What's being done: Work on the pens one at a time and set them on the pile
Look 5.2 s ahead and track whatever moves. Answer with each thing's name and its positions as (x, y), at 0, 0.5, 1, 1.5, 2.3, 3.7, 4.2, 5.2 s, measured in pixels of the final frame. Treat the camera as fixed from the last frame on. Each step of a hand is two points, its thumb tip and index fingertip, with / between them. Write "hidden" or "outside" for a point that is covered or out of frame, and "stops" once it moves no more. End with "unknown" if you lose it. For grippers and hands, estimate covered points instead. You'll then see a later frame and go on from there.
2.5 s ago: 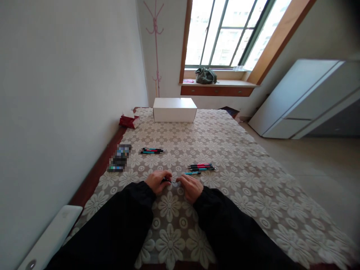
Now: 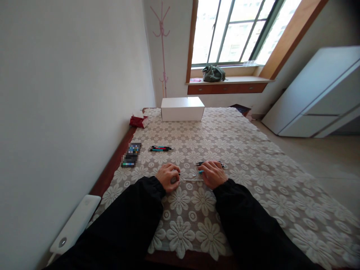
right hand: (204, 173)/(199, 172) (201, 174)/(201, 177) (196, 175)/(196, 176) (193, 181)/(193, 181) (189, 183)/(189, 182) (191, 178)/(190, 179) (188, 181)/(188, 179) (194, 176)/(194, 176)

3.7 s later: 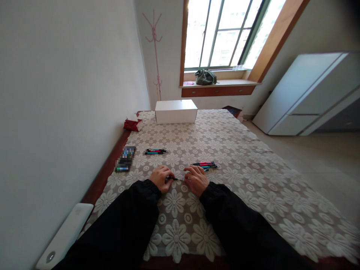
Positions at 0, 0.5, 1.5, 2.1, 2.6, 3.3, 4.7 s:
teal pen with black grip: (205, 170) (205, 170) hidden hidden (198, 173) (196, 181) (182, 180)
left hand: (172, 181)/(173, 179) (174, 183)/(176, 181) (173, 181)/(175, 180) (173, 182)/(175, 180) (173, 182)/(175, 180) (173, 181)/(175, 180) (179, 183)/(180, 181)
right hand: (186, 179)/(185, 180) (183, 182)/(182, 180) (189, 177)/(188, 176) (188, 178)/(187, 179) (198, 173)/(195, 173) (193, 181)/(192, 180) (184, 182)/(183, 181)

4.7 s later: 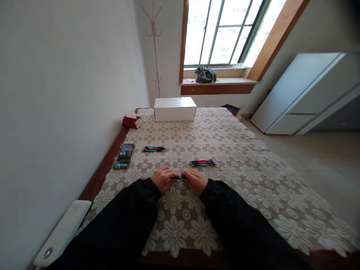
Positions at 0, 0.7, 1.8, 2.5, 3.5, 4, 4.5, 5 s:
teal pen with black grip: (182, 178) (181, 177) (180, 177) (181, 176) (181, 170) (181, 171) (181, 172) (191, 170)
left hand: (178, 181)/(179, 179) (178, 180)/(179, 179) (178, 179)/(178, 178) (176, 178)/(176, 176) (173, 172)/(172, 170) (174, 175)/(172, 173) stops
right hand: (183, 180)/(182, 179) (182, 180)/(180, 178) (182, 179)/(181, 178) (181, 180)/(182, 178) (188, 170)/(189, 166) (188, 171)/(188, 165) (188, 171)/(186, 167) (195, 171)/(193, 171)

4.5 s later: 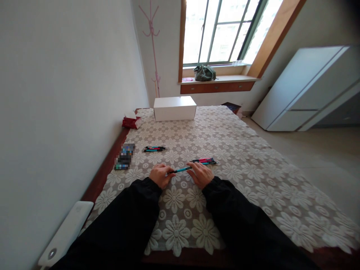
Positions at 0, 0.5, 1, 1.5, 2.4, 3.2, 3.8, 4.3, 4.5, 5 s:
teal pen with black grip: (182, 170) (192, 169) (202, 166) stops
teal pen with black grip: (153, 151) (153, 151) (153, 151) (153, 151) (158, 152) (180, 174) (181, 176) stops
left hand: (175, 174)/(173, 172) (176, 175)/(175, 172) (175, 174)/(174, 173) (171, 170)/(171, 168) (158, 155)/(159, 154) (179, 176)/(177, 172) (180, 178)/(180, 177) (179, 175)/(177, 182) (181, 178)/(181, 173) (181, 179)/(181, 175)
right hand: (189, 170)/(187, 166) (196, 170)/(194, 169) (206, 166)/(204, 165) (206, 165)/(205, 165) (204, 162)/(202, 163) (186, 176)/(184, 175) (185, 176)/(186, 179) (184, 177)/(186, 179) (186, 175)/(186, 176) (185, 176)/(183, 175)

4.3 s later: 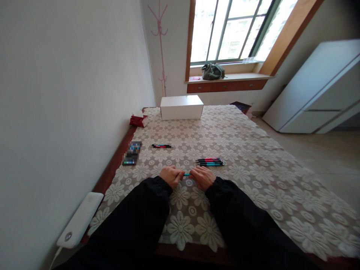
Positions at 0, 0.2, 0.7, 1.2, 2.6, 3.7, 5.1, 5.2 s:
teal pen with black grip: (186, 175) (187, 172) (188, 173) (187, 174) (189, 172) (188, 174) (194, 175) (195, 175)
left hand: (184, 173)/(182, 181) (187, 177)/(186, 171) (186, 177)/(186, 173) (186, 176)/(184, 177) (183, 173)/(184, 172) (185, 177)/(187, 175) (182, 177)/(182, 176) (181, 177)/(182, 177)

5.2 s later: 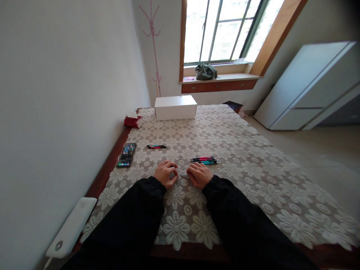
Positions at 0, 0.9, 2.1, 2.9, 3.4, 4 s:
teal pen with black grip: (190, 174) (193, 170) hidden hidden hidden (200, 170)
left hand: (176, 177)/(177, 177) (177, 175)/(180, 172) (176, 176)/(178, 174) (176, 180)/(178, 179) (171, 173)/(175, 169) (174, 173)/(174, 171)
right hand: (189, 174)/(188, 175) (194, 171)/(190, 172) (192, 173)/(191, 173) (193, 171)/(191, 171) (197, 169)/(195, 169) (198, 170)/(197, 170)

